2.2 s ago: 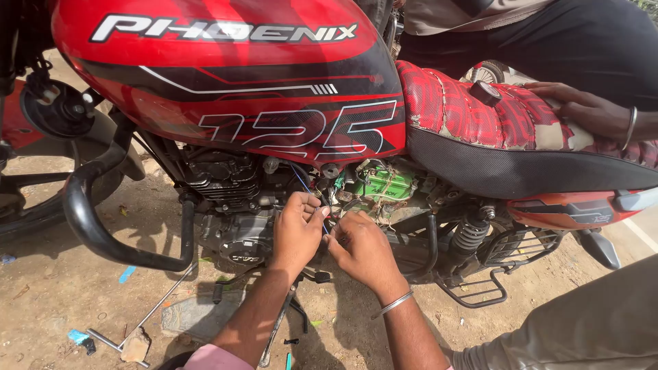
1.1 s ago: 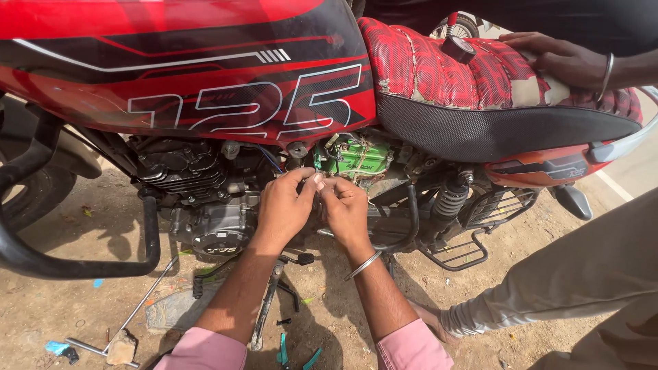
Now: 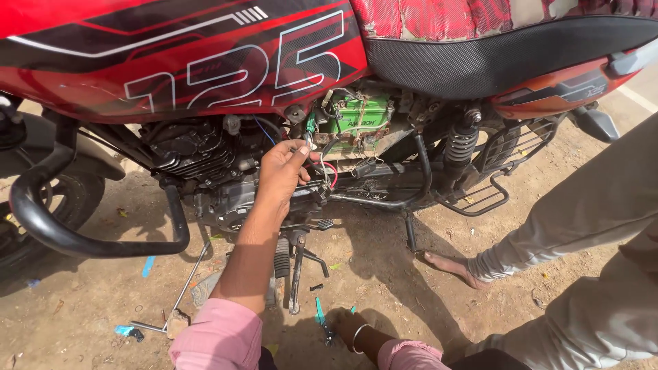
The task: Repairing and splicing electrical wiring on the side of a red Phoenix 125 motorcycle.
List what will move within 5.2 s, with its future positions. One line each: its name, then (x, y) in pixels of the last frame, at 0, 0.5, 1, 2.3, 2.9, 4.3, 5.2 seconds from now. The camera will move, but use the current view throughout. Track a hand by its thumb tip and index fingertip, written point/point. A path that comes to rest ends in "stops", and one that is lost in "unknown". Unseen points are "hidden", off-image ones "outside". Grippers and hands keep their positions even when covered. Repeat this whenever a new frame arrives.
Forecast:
teal-handled wire stripper: (330, 324) (337, 326) hidden hidden hidden hidden (279, 184)
wire bundle with white connector: (311, 149) (308, 152) (306, 151) (305, 167) (304, 163) (301, 161) (298, 163)
left hand: (306, 148)/(308, 146) (312, 155)/(308, 153) (306, 154)/(310, 150) (290, 160)/(311, 159) (291, 152)/(294, 167) (291, 152)/(296, 169) (285, 158)/(288, 172)
right hand: (349, 349)/(337, 332) (417, 330)/(400, 310) (498, 234)/(472, 215) outside outside unknown

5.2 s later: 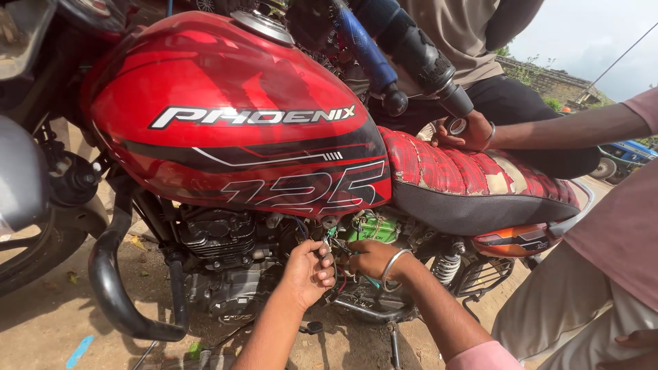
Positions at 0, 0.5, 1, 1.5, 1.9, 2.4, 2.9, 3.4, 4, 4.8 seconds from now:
left hand: (319, 242)/(319, 254) (322, 242)/(321, 253) (324, 244)/(325, 255) (326, 243)/(326, 254) (327, 242)/(328, 254) (329, 243)/(329, 255) (338, 246)/(340, 259) (336, 246)/(341, 257) (352, 253)/(336, 262) (355, 252)/(337, 263)

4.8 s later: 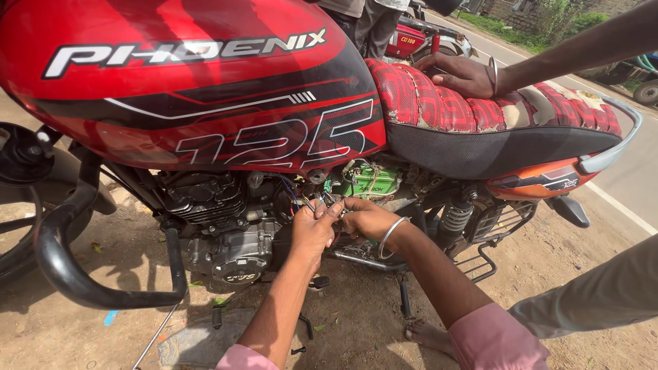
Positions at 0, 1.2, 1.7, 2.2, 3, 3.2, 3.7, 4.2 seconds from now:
teal-handled wire stripper: (341, 211) (348, 218) (350, 217) (352, 223) (365, 223) (360, 231) (352, 232) (354, 278)
left hand: (338, 204)/(320, 217) (328, 211)/(329, 224) (326, 208)/(326, 221) (334, 213)/(332, 224) (349, 229)/(335, 229) (346, 237)/(336, 230) (353, 233)/(343, 230) (337, 216)/(333, 223)
right hand: (344, 224)/(335, 219) (355, 232)/(357, 202) (356, 233)/(355, 209) (355, 237)/(348, 220) (363, 242)/(354, 220) (361, 247)/(362, 225) (354, 249)/(345, 235) (350, 288)/(349, 273)

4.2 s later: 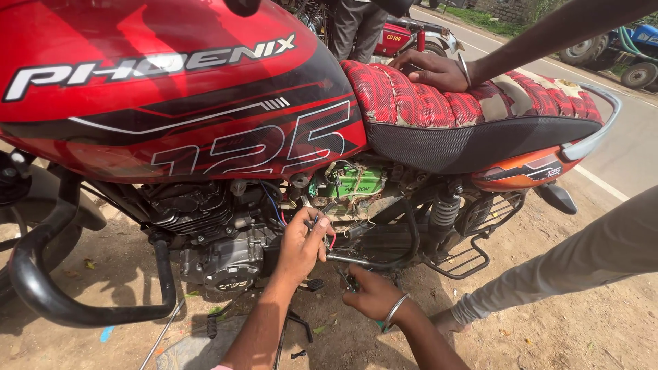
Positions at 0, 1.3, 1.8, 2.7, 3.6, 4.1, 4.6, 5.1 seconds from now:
thin blue wire: (272, 201) (278, 208) (298, 210) (299, 211) (304, 206) (292, 213) stops
black wire: (318, 218) (305, 243) (313, 242) (332, 213) (332, 216) (323, 242) (321, 249) (326, 249)
left hand: (328, 221)/(325, 227) (275, 246)/(275, 237) (296, 246)/(299, 242) (306, 249)/(298, 241) (316, 245)/(313, 241) (306, 246)/(306, 248) (306, 247)/(305, 252) (310, 252)/(307, 251)
right hand: (346, 292)/(345, 277) (311, 244)/(309, 239) (309, 248)/(308, 244) (317, 242)/(308, 242) (322, 235)/(317, 235) (317, 253)/(315, 235) (315, 254)/(315, 246) (317, 254)/(317, 247)

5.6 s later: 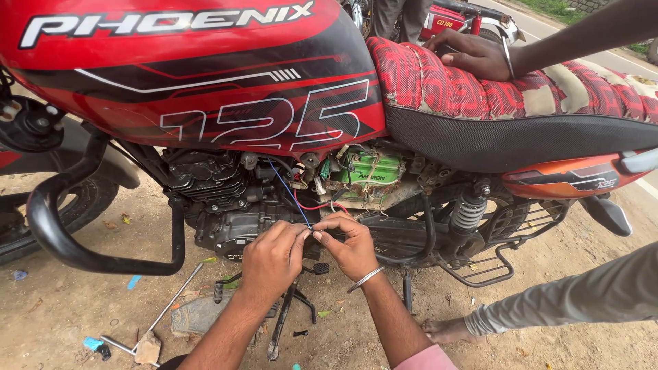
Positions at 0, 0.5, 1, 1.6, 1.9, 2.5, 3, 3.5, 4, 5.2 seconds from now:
black wire: (324, 231) (323, 233) (322, 237) (323, 236) (322, 236) (322, 237) (320, 237) (323, 237) (329, 209) (344, 172)
left hand: (304, 234)/(301, 231) (303, 235)/(293, 223) (302, 236)/(300, 236) (303, 235)/(301, 232) (299, 233)/(297, 230) (299, 232)/(298, 228) (301, 232)/(303, 236) (302, 232)/(301, 226) (318, 221)/(320, 214) (337, 188)/(336, 184)
right hand: (314, 236)/(314, 230) (313, 237)/(314, 232) (313, 239)/(313, 234) (314, 239)/(314, 232) (313, 240)/(313, 234) (314, 240)/(312, 234) (313, 241)/(314, 235) (314, 240)/(315, 234) (332, 226)/(334, 220) (350, 178)/(349, 175)

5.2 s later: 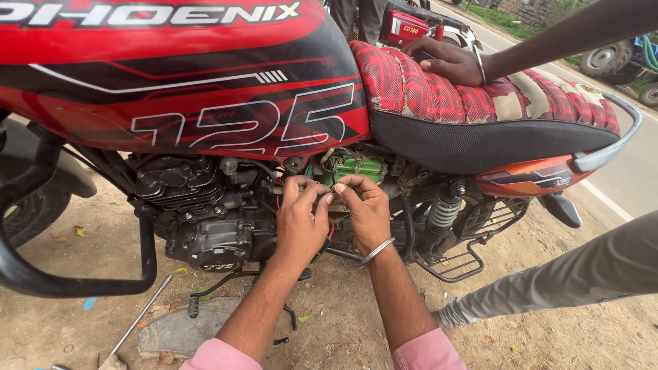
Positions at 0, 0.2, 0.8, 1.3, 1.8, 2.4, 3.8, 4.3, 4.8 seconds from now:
black wire: (334, 179) (331, 179) (335, 187) (329, 186) (323, 181) (322, 181) (318, 190) (336, 173) (335, 172)
left hand: (328, 196)/(327, 192) (326, 198)/(328, 195) (333, 204)/(330, 206) (319, 199)/(320, 198) (318, 197)/(318, 193) (319, 189)/(322, 191) (324, 206)/(313, 194) (347, 192)/(349, 185) (344, 191)/(347, 181)
right hand: (340, 186)/(339, 182) (336, 191)/(333, 188) (362, 174)/(359, 176) (342, 185)/(341, 176) (341, 197)/(340, 194) (330, 194)/(326, 192) (331, 281)/(334, 291) unknown

